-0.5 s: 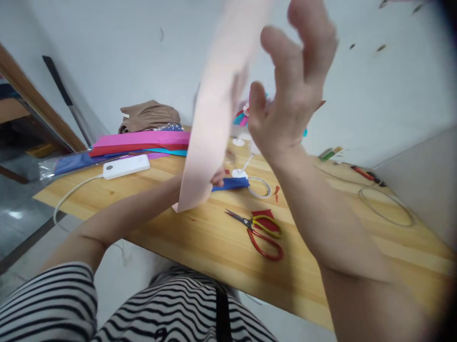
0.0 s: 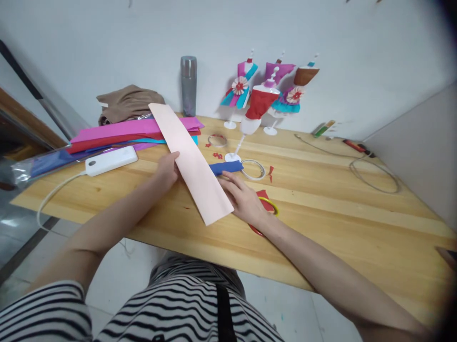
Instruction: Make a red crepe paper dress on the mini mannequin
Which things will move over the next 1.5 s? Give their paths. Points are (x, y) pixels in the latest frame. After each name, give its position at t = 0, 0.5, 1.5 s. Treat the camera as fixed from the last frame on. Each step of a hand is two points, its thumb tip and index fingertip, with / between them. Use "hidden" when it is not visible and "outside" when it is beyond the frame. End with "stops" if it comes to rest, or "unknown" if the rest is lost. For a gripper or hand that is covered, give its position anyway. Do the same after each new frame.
pale pink crepe paper sheet: (191, 164) (201, 180) (202, 182)

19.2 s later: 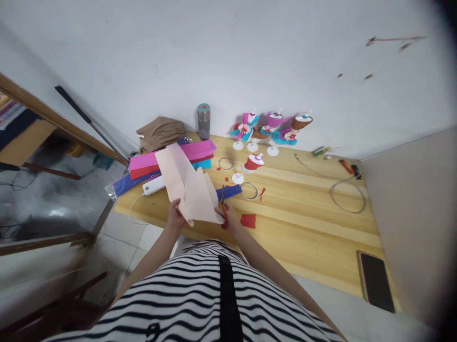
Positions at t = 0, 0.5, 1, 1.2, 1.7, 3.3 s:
pale pink crepe paper sheet: (189, 188) (196, 192) (203, 195) (202, 193) stops
red and yellow handled scissors: (224, 205) (238, 216) (255, 228) (247, 244) (243, 240) (238, 240)

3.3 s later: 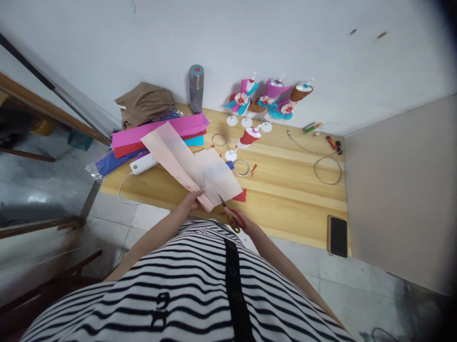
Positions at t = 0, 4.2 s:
pale pink crepe paper sheet: (193, 169) (192, 181)
red and yellow handled scissors: (230, 213) (233, 192)
left hand: (201, 184)/(204, 184) (188, 183)/(185, 177)
right hand: (224, 207)/(223, 210) (227, 194)/(226, 188)

